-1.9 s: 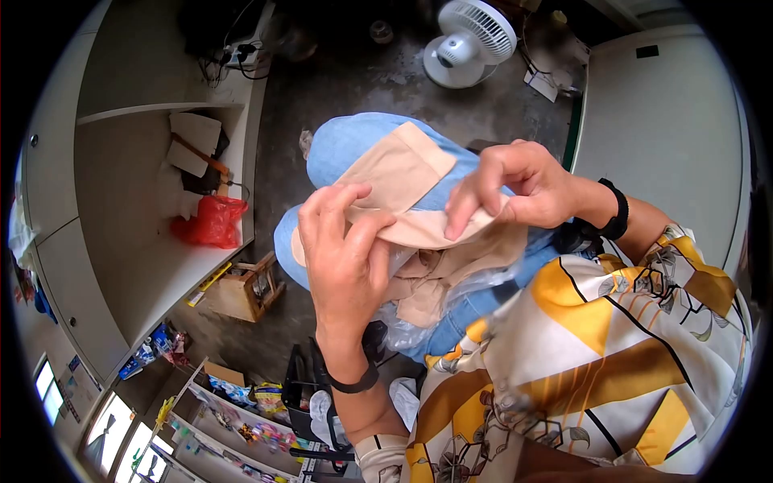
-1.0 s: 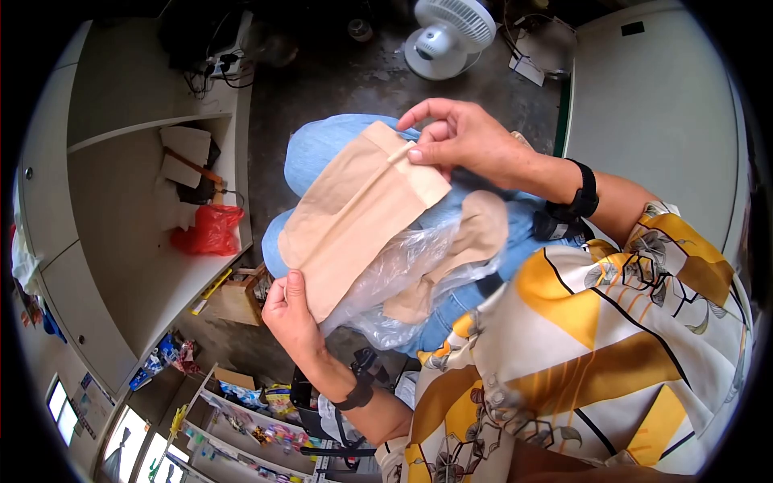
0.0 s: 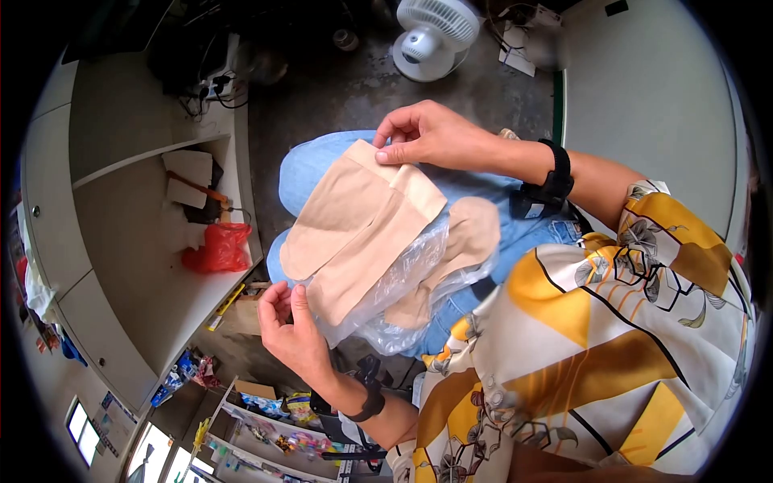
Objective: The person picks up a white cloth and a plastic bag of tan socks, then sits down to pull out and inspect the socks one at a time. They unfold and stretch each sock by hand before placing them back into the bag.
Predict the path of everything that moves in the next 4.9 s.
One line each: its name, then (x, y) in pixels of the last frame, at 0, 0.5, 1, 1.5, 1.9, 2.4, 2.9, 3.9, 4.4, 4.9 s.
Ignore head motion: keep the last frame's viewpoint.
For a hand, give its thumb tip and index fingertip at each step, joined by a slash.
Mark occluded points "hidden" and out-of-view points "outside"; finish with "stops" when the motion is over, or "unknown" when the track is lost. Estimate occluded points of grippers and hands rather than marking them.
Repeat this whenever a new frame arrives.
light beige sock: (377, 250) (377, 250) (377, 250) (377, 250) (377, 250) (377, 250) (377, 250) (377, 250) (389, 207) (368, 203)
light beige sock: (338, 208) (319, 213) (297, 247) (284, 254) (358, 260) (375, 261) (375, 262) (284, 332) (381, 246) (340, 258)
left hand: (298, 285)/(289, 287) (373, 244)/(360, 235) (395, 217)/(361, 205) (350, 231)/(335, 220) (345, 281)/(333, 239) (295, 296)/(293, 282) (322, 301)/(308, 258) (223, 344)/(229, 327) (345, 217)/(360, 214) (304, 234)/(316, 229)
right hand: (381, 156)/(383, 153) (374, 164)/(374, 160) (378, 190)/(343, 167) (373, 216)/(320, 171) (356, 206)/(356, 202) (367, 190)/(373, 203) (359, 199)/(372, 210) (362, 151)/(358, 146) (378, 165)/(379, 185) (386, 131)/(382, 151)

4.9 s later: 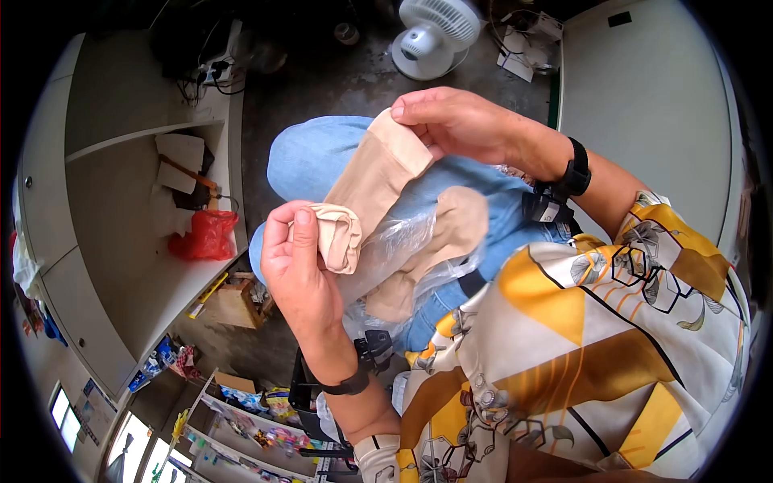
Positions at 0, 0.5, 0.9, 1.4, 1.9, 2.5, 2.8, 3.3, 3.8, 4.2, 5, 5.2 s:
light beige sock: (372, 179) (319, 265) (343, 250) (337, 249) (413, 183) (511, 185) (489, 284) (482, 268) stops
light beige sock: (337, 238) (347, 197) (364, 189) (358, 170) (427, 97) (504, 147) (540, 244) (454, 242) stops
tan sock: (441, 242) (441, 242) (441, 242) (441, 242) (441, 242) (408, 293) (379, 289) (386, 339) stops
tan sock: hidden hidden hidden hidden hidden hidden hidden hidden hidden (323, 285) (349, 231) (339, 243)
pinkish tan sock: hidden hidden hidden hidden hidden hidden hidden hidden hidden (279, 318) (325, 183) (330, 146)
clear plastic bag of socks: (386, 260) (386, 260) (386, 260) (351, 296) (345, 274) (334, 255) (334, 255) (327, 259) (320, 239) (339, 298) (332, 303) (332, 303)
left hand: (300, 209)/(313, 206) (436, 201)/(432, 155) (291, 246)/(280, 230) (283, 308)/(274, 298) (354, 310)/(340, 304) (353, 305)/(344, 305) (352, 314)/(340, 309) (328, 285)/(311, 274) (322, 256)/(305, 246) (279, 326)/(272, 309) (351, 282)/(345, 273) (324, 322)/(325, 312)
right hand: (395, 111)/(388, 132) (402, 136)/(385, 133) (411, 157)/(393, 146) (405, 128)/(382, 123) (502, 69)/(466, 48) (517, 124)/(482, 112) (567, 232)/(524, 245) (418, 279)/(397, 257) (350, 205)/(321, 192) (332, 236)/(318, 223) (353, 176)/(331, 187) (353, 161)/(334, 161)

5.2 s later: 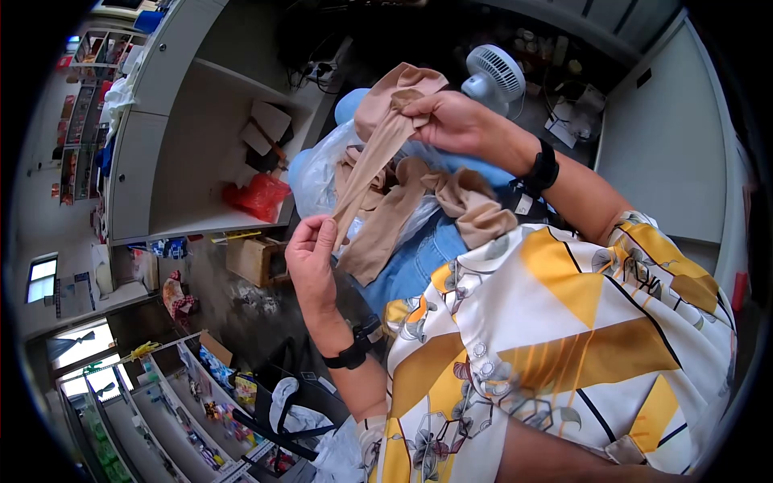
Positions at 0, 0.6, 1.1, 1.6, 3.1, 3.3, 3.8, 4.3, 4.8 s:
light beige sock: (464, 193) (464, 193) (464, 193) (464, 193) (464, 193) (464, 193) (473, 187) (337, 167) (463, 189)
tan sock: (372, 163) (369, 202) (374, 224) (375, 229) (368, 218) (379, 217) stops
pinkish tan sock: (393, 91) (364, 130) (368, 170) (413, 182) (400, 135) (433, 103) (484, 77) (494, 67) (496, 75)
left hand: (329, 219)/(334, 218) (326, 271)/(318, 257) (321, 260)/(315, 248) (322, 263)/(315, 251) (304, 238)/(296, 228) (326, 245)/(319, 232) (473, 228)/(483, 206) (304, 172)/(315, 162) (420, 229)/(430, 220)
right hand: (405, 105)/(392, 104) (392, 149)/(357, 116) (375, 145)/(363, 149) (440, 197)/(420, 190) (389, 99)/(378, 108) (428, 41)/(409, 47) (497, 18)/(475, 18) (510, 23)/(487, 21) (507, 37)/(490, 36)

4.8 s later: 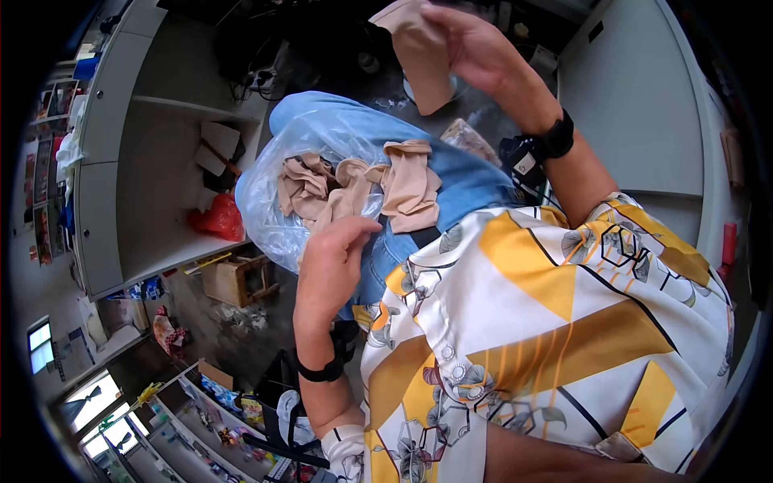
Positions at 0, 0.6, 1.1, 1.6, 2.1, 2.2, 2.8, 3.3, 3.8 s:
pinkish tan sock: (422, 54) (363, 95) (353, 109) (353, 114) (353, 116) (353, 117) (353, 124) stops
tan sock: hidden hidden hidden (306, 211) (274, 208) (259, 215) (204, 238) (302, 173) hidden
left hand: (365, 236)/(375, 224) (271, 225)/(269, 216) (301, 184)/(300, 173) (294, 216)/(295, 205) (240, 211)/(243, 210) (220, 217)/(223, 215) (157, 245)/(167, 243) (300, 185)/(299, 174) (240, 224)/(236, 216)
right hand: (428, 11)/(409, 14) (361, 65)/(348, 75) (347, 83)/(342, 90) (346, 91)/(341, 96) (345, 91)/(341, 98) (345, 92)/(341, 100) (345, 98)/(340, 104) stops

